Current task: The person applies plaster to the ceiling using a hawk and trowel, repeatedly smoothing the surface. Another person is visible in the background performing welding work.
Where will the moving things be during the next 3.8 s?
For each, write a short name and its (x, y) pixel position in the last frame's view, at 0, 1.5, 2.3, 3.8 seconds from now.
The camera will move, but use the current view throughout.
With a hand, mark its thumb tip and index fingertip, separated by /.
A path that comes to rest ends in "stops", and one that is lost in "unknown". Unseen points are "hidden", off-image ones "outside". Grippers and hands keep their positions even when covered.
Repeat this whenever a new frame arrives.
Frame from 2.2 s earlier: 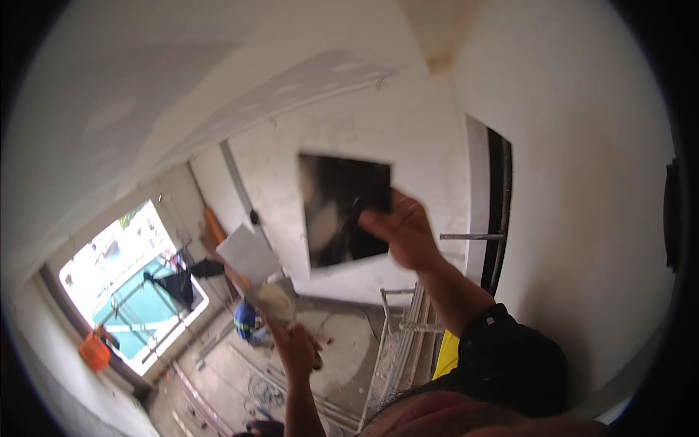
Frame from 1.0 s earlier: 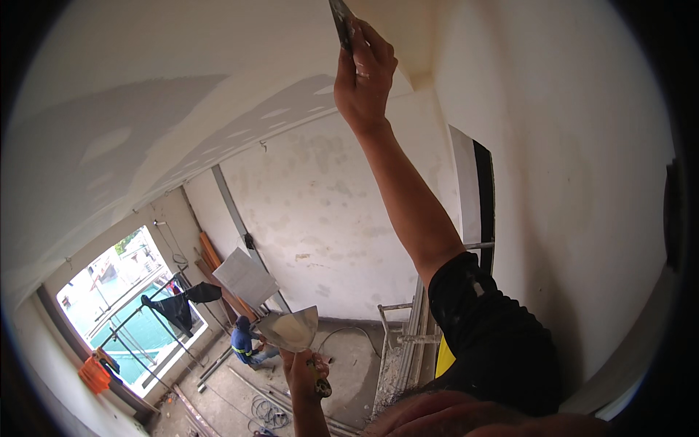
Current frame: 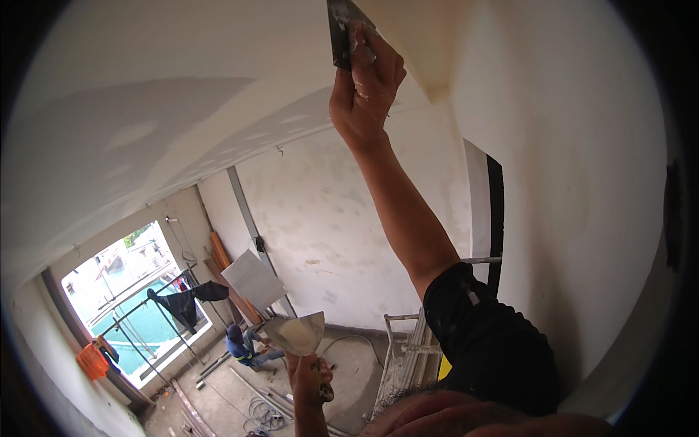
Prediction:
dark rectangular plastering blade: (347, 29) (365, 57) (364, 37) (335, 300)
wide putty knife with yellow-black handle: (300, 343) (286, 357) (299, 352) (295, 332)
left hand: (313, 357)/(298, 339) (299, 373)/(288, 358) (310, 367)/(296, 349) (278, 354)/(296, 323)
right hand: (343, 56)/(344, 28) (357, 86)/(361, 62) (355, 58)/(365, 37) (349, 297)/(335, 291)

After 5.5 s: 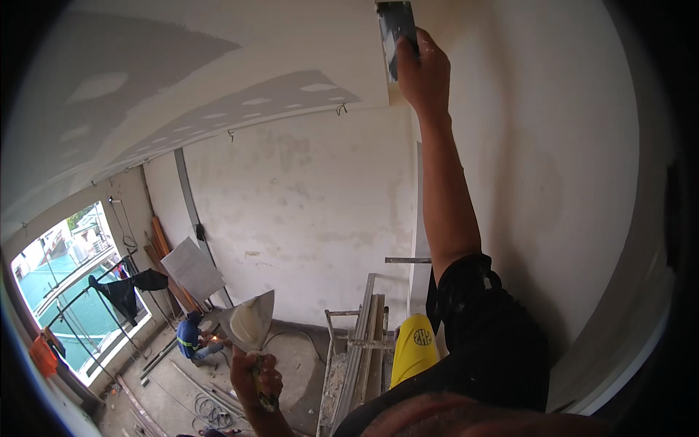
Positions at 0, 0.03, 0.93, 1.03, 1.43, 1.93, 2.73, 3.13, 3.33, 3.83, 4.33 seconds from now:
dark rectangular plastering blade: (398, 37) (398, 35) outside outside outside hidden (361, 192) (407, 19) (395, 7) (382, 1) outside
wide putty knife with yellow-black handle: (251, 332) (251, 332) (272, 327) (272, 327) (273, 326) (274, 325) (244, 325) (253, 320) (252, 315) (247, 319) (248, 320)
left hand: (246, 355)/(247, 332) (246, 355)/(247, 332) (262, 353)/(271, 326) (262, 353)/(271, 324) (263, 352)/(273, 322) (264, 351)/(276, 322) (229, 361)/(237, 310) (241, 349)/(260, 313) (239, 348)/(263, 312) (234, 350)/(257, 314) (236, 350)/(258, 315)
right hand: (405, 39)/(404, 31) (406, 38)/(404, 30) outside outside outside unknown

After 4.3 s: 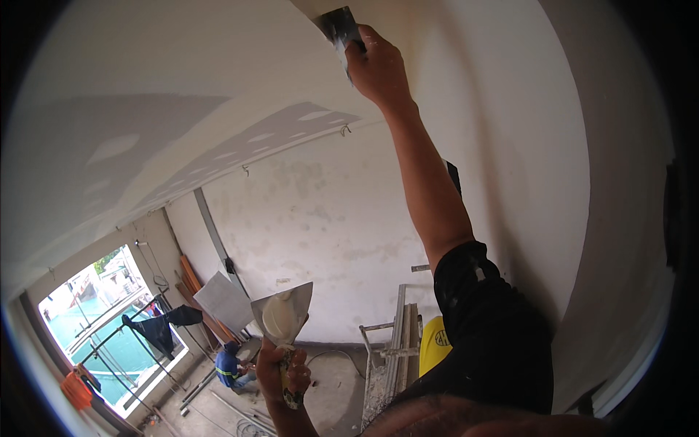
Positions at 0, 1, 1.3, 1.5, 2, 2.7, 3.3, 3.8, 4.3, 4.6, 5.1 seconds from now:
dark rectangular plastering blade: (341, 36) outside outside outside outside outside (326, 267) (327, 126) (319, 96) (327, 103) (304, 80)
wide putty knife with yellow-black handle: (283, 324) (292, 321) (295, 322) (293, 320) (294, 320) (294, 320) (293, 319) (238, 313) (255, 330) (273, 332) (262, 339)
left hand: (273, 349)/(291, 320) (282, 343)/(293, 316) (285, 342)/(297, 313) (283, 340)/(296, 313) (283, 341)/(295, 312) (285, 343)/(296, 313) (278, 352)/(295, 309) (224, 344)/(227, 298) (249, 362)/(248, 317) (271, 361)/(267, 323) (264, 368)/(256, 332)
right hand: (352, 45)/(352, 34) outside outside outside unknown

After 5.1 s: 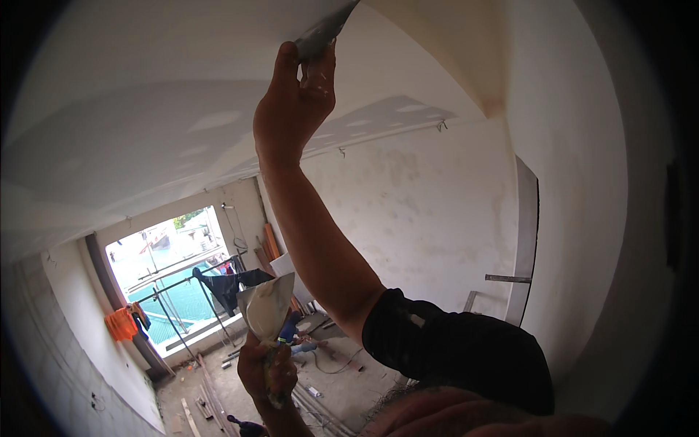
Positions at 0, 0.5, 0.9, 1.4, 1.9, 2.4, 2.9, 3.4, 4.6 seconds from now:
dark rectangular plastering blade: (324, 31) (303, 75) (340, 288) (375, 286) (378, 316) (359, 321) (374, 309) (382, 275) (383, 254)
wide putty knife with yellow-black handle: (266, 317) (275, 325) (333, 327) (329, 310) (328, 323) (325, 318) (354, 316) (366, 341) (320, 337)
left hand: (255, 347)/(266, 309) (267, 349)/(276, 320) (321, 349)/(336, 323) (322, 328)/(324, 308) (349, 328)/(339, 322) (358, 326)/(335, 315) (354, 332)/(350, 310) (358, 355)/(359, 339) (331, 347)/(330, 342)
right hand: (289, 48)/(323, 26) (294, 98)/(297, 81) (350, 291)/(345, 291) (382, 289)/(381, 285) (387, 309)/(379, 311) (371, 315)/(365, 317) (379, 302)/(371, 302) (391, 285)/(386, 271) (392, 263)/(385, 255)

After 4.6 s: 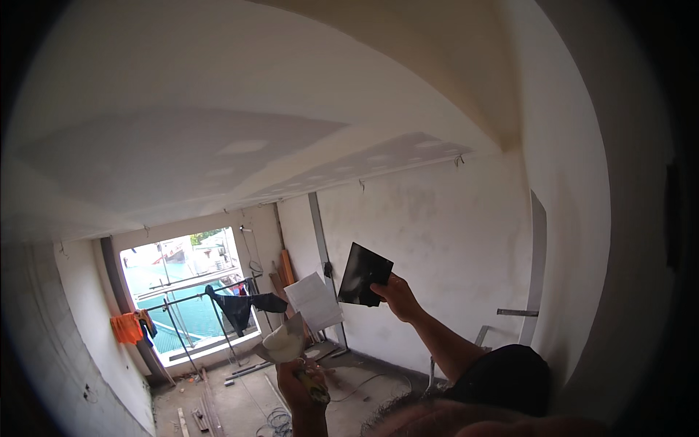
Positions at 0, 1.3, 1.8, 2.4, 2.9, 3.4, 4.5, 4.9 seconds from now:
dark rectangular plastering blade: (365, 275) (394, 251) (340, 305) (293, 350) (323, 313) (400, 112) hidden hidden
wide putty knife with yellow-black handle: (286, 350) (269, 353) (246, 316) (257, 343) (300, 319) (331, 362) (325, 357) (325, 357)
left hand: (296, 362)/(296, 356) (277, 367)/(279, 364) (268, 325)/(262, 320) (288, 352)/(279, 343) (297, 357)/(287, 328) (332, 373)/(337, 371) (339, 372)/(333, 361) (339, 372)/(333, 361)
right hand: (373, 285)/(367, 277) (402, 261)/(398, 242) (350, 303)/(343, 297) (307, 340)/(296, 338) (335, 306)/(322, 303) (408, 124)/(414, 96) (302, 8)/(296, 2) (294, 20)/(283, 7)

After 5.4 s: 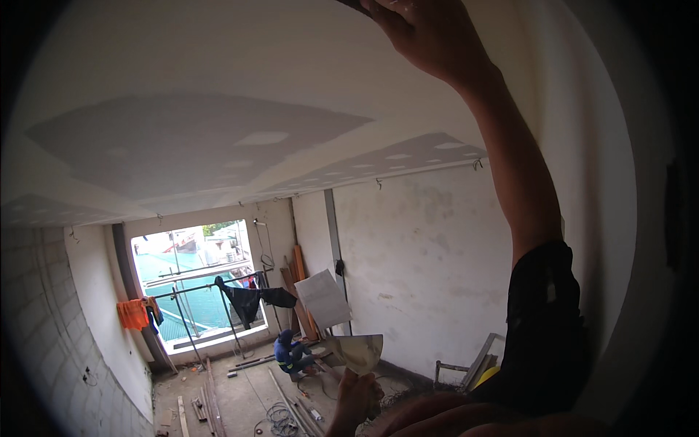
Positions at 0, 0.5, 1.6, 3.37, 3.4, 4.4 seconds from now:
dark rectangular plastering blade: (354, 5) (348, 19) hidden (463, 38) (462, 32) hidden
wide putty knife with yellow-black handle: (358, 359) (357, 358) (348, 337) (378, 353) stops
left hand: (372, 376)/(366, 362) (366, 374)/(362, 363) (336, 355)/(344, 332) (389, 378)/(387, 365) (391, 380)/(388, 368) (386, 377)/(385, 367)
right hand: (373, 0)/outside (378, 38)/(367, 20) (386, 318)/(379, 314) (489, 47)/(488, 40) (485, 36)/(482, 29) outside

